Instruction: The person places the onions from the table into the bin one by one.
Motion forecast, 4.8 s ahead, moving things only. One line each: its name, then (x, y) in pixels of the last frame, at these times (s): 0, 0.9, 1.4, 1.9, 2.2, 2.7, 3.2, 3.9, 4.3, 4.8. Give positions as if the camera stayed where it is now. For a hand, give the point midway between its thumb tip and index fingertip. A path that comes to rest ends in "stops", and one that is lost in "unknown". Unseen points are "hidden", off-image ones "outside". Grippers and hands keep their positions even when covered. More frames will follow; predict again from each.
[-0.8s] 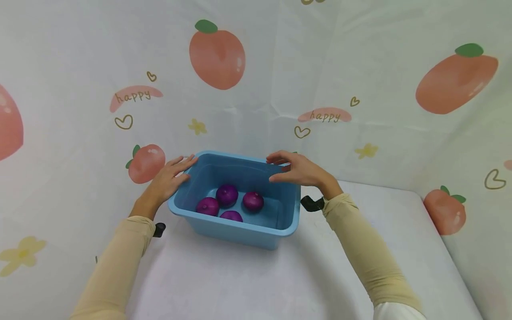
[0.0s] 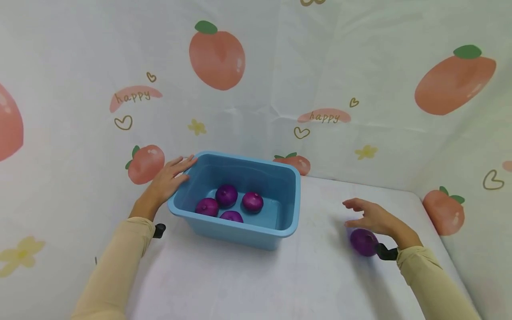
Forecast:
purple onion: (363, 242) (362, 241) (351, 222) (339, 205) (332, 187) (297, 169) (257, 170) (230, 176) (224, 177) (230, 195)
right hand: (343, 215) (353, 240) (343, 221) (330, 203) (328, 186) (292, 163) (250, 166) (225, 168) (221, 171) (227, 190)

